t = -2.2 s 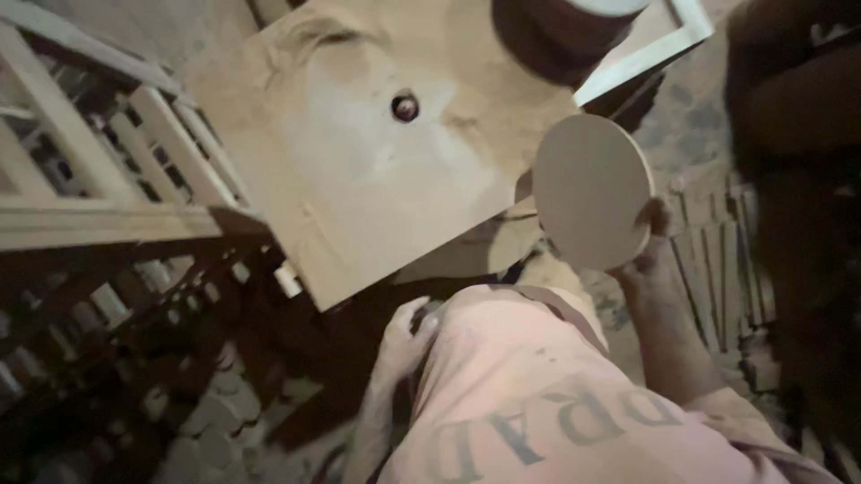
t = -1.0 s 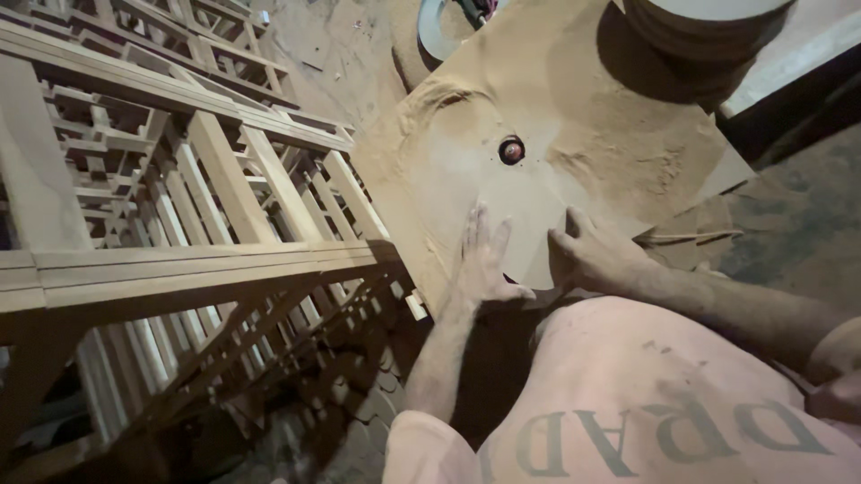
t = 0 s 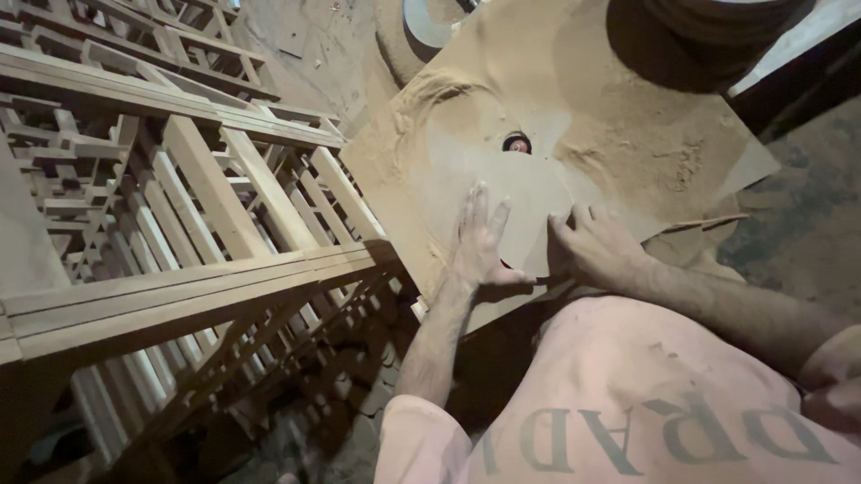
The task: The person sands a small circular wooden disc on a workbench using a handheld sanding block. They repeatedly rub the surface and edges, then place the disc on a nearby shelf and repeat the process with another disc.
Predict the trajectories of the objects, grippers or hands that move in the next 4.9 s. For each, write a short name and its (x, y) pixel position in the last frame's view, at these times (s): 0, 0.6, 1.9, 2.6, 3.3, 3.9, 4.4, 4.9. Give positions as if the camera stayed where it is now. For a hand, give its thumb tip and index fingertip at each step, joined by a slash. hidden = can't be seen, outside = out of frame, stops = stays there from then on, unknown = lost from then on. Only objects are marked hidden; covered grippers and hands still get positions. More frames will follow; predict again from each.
oval wooden disc: (527, 214) (521, 211) (482, 208) (494, 195) (498, 202) (505, 196) (511, 193) (513, 185)
left hand: (531, 279)/(505, 198) (541, 277)/(500, 199) (488, 228)/(459, 192) (485, 204)/(469, 184) (487, 245)/(481, 182) (498, 238)/(494, 175) (497, 213)/(492, 171) (504, 215)/(489, 171)
right hand: (569, 265)/(556, 217) (576, 261)/(552, 208) (514, 279)/(500, 231) (507, 234)/(504, 203) (506, 247)/(508, 222) (513, 234)/(513, 210) (517, 226)/(516, 200) (515, 220)/(512, 184)

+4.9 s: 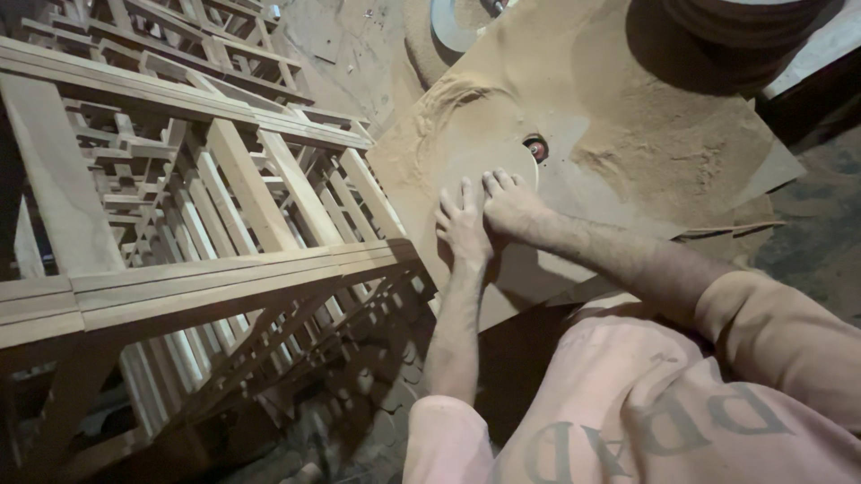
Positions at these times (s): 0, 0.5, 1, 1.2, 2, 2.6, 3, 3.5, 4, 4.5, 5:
oval wooden disc: (490, 192) (499, 198) (494, 210) (494, 205) (496, 203) (495, 191) (490, 210) (502, 209) (487, 217) (480, 214) (468, 203)
left hand: (483, 222)/(465, 179) (500, 252)/(472, 199) (482, 246)/(463, 197) (494, 248)/(468, 198) (505, 253)/(443, 195) (492, 238)/(436, 184) (498, 250)/(460, 198) (482, 258)/(461, 200) (495, 263)/(448, 203) (496, 266)/(437, 213) (487, 254)/(426, 206)
right hand: (494, 226)/(489, 191) (501, 223)/(493, 201) (475, 231)/(470, 201) (472, 225)/(465, 198) (468, 223)/(457, 203) (462, 208)/(455, 193) (464, 222)/(453, 209) (469, 213)/(461, 195) (451, 236)/(438, 218) (453, 251)/(436, 232) (443, 234)/(427, 221)

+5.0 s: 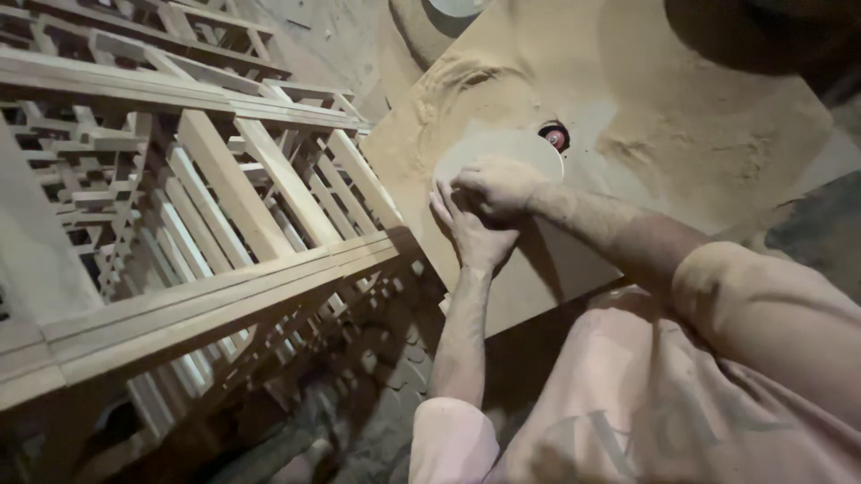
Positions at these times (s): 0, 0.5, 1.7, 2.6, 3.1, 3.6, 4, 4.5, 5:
oval wooden disc: (499, 172) (495, 199) (474, 216) (490, 179) (477, 181) (470, 161) (477, 170) (496, 191) (470, 183)
left hand: (519, 224)/(456, 177) (501, 252)/(453, 202) (502, 258)/(431, 220) (480, 247)/(455, 196) (484, 235)/(443, 187) (484, 214)/(446, 172) (503, 232)/(454, 190) (464, 227)/(457, 192) (485, 229)/(449, 198)
right hand: (473, 205)/(457, 192) (469, 218)/(458, 208) (443, 238)/(438, 226) (463, 205)/(451, 185) (449, 205)/(442, 190) (441, 190)/(434, 176) (464, 201)/(448, 186) (461, 205)/(453, 189) (454, 211)/(447, 203)

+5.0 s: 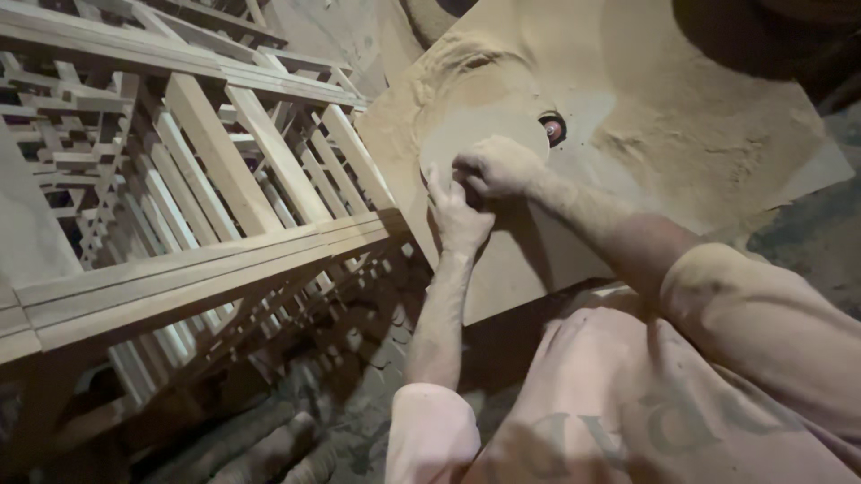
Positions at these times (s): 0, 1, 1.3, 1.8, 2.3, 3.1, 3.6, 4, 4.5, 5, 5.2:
oval wooden disc: (484, 155) (427, 378) outside outside outside hidden hidden hidden hidden hidden hidden
oval wooden disc: outside outside outside outside outside outside outside outside outside (803, 234) (728, 251)
left hand: (489, 202)/(459, 166) (445, 422)/(427, 401) outside outside outside (614, 468)/(610, 455) (719, 422)/(703, 401) (723, 400)/(714, 371) outside (721, 304)/(712, 272) (704, 332)/(646, 273)
right hand: (465, 179)/(459, 170) (434, 376)/(411, 355) outside outside outside (823, 445)/(816, 413) outside outside outside outside (777, 362)/(762, 294)

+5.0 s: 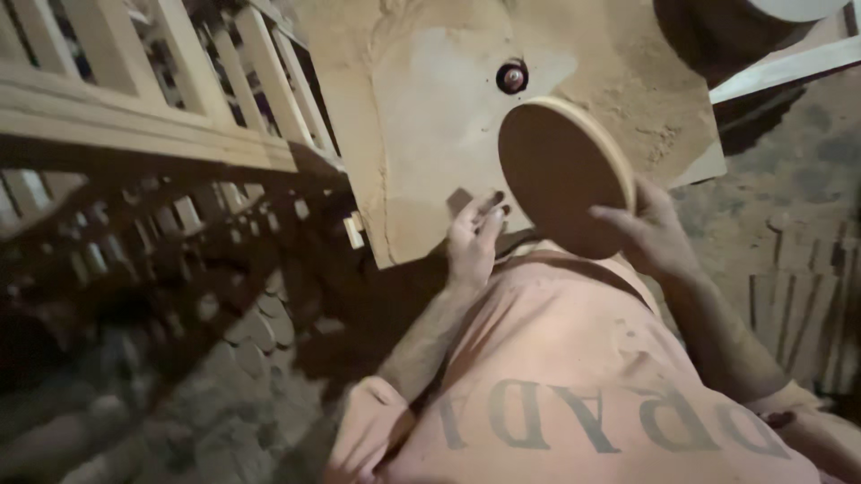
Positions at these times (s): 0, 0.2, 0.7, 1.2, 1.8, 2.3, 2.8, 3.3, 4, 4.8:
oval wooden disc: (566, 177) (530, 191) (484, 175) (484, 189) (480, 192) (486, 182) (490, 172) (485, 166) (478, 163) (469, 165)
left hand: (497, 211)/(494, 189) (477, 224)/(440, 183) (492, 240)/(450, 185) (487, 243)/(448, 185) (480, 238)/(440, 179) (483, 253)/(449, 161) (483, 245)/(456, 148) (481, 240)/(454, 140) (484, 236)/(445, 141) (489, 229)/(440, 150)
right hand: (598, 215)/(594, 180) (527, 247)/(515, 190) (513, 241)/(502, 190) (525, 241)/(508, 194) (508, 273)/(511, 270) (525, 245)/(522, 208) (519, 240)/(520, 198) (526, 230)/(519, 190) (532, 219)/(513, 180) (537, 202)/(524, 185)

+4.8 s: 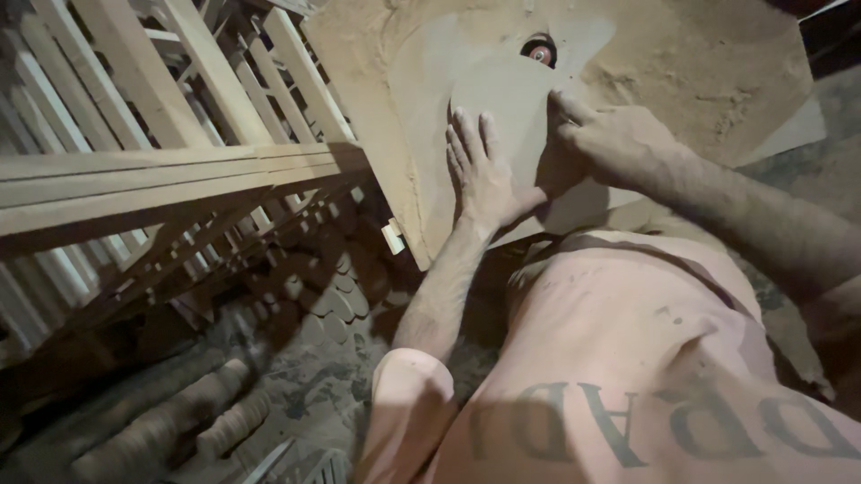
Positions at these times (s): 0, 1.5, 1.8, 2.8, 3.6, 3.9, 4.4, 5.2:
oval wooden disc: (511, 126) (524, 127) (526, 133) (541, 142) (549, 145) (528, 140) (521, 139) (524, 115)
left hand: (540, 195)/(480, 115) (514, 147)/(522, 101) (515, 146)/(517, 108) (527, 159)/(527, 117) (537, 201)/(516, 116) (538, 199)/(491, 121) (538, 184)/(483, 136) (547, 164)/(496, 137)
right hand: (592, 160)/(576, 142) (552, 179)/(556, 141) (554, 180)/(556, 144) (551, 170)/(543, 135) (530, 163)/(531, 136) (515, 155)/(515, 135) (492, 147)/(501, 134) (494, 134)/(494, 119)

